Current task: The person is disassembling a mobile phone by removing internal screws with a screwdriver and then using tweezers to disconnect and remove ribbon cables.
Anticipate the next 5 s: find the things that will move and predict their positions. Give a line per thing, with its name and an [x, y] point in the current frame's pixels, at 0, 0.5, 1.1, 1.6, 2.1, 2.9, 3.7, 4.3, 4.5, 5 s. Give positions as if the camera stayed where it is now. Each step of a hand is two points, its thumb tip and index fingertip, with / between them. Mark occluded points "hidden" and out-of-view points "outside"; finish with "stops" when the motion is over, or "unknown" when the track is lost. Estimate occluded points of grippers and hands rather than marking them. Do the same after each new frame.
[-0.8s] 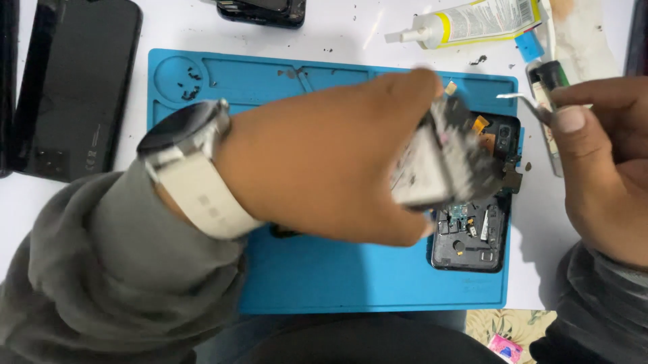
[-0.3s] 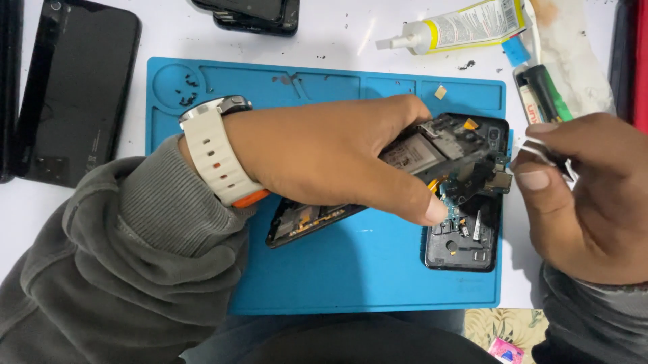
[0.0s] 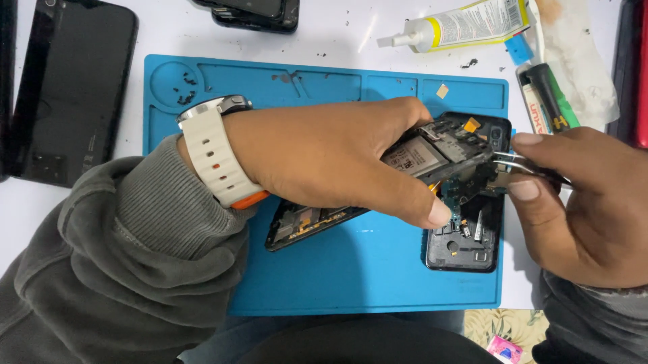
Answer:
black phone frame with battery: [390, 179] [388, 179] [378, 198] [381, 205] [378, 210] [383, 214] [380, 136] [382, 141] stops
curved metal tweezers: [532, 168] [534, 166] [521, 212] [520, 213] [525, 220] [520, 223] [536, 190] [551, 160] stops
stained white plastic sheet: [577, 61] [577, 61] [577, 61] [577, 61] [577, 61] [577, 61] [577, 61] [577, 61] [577, 61] [622, 52]
left hand: [441, 218]/[428, 166] [442, 209]/[423, 175] [462, 181]/[405, 205] [455, 196]/[385, 200] [404, 217]/[480, 193] [402, 227]/[479, 209] [452, 100]/[394, 54] [461, 99]/[395, 55] [457, 99]/[392, 40] [462, 110]/[401, 52]
right hand: [522, 179]/[527, 137] [533, 175]/[540, 143] [481, 197]/[498, 158] [476, 205]/[500, 169] [483, 210]/[495, 186] [479, 222]/[498, 195] [584, 102]/[593, 84] [586, 82]/[590, 73] [582, 67]/[610, 46] [605, 45]/[642, 9]

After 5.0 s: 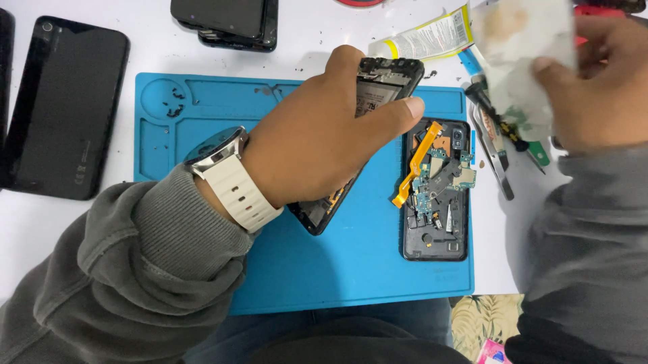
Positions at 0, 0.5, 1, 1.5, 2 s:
black phone frame with battery: [354, 145] [347, 117] [352, 124] [355, 117] [358, 117]
stained white plastic sheet: [529, 63] [434, 179] [425, 182] [431, 175] [438, 163]
left hand: [413, 113]/[365, 67] [399, 74]/[354, 66] [406, 87]/[354, 56] [413, 83]/[360, 9] [424, 107]/outside
right hand: [541, 59]/[566, 29] [475, 198]/[516, 65] [445, 196]/[470, 83] [451, 185]/[488, 73] [464, 168]/[489, 68]

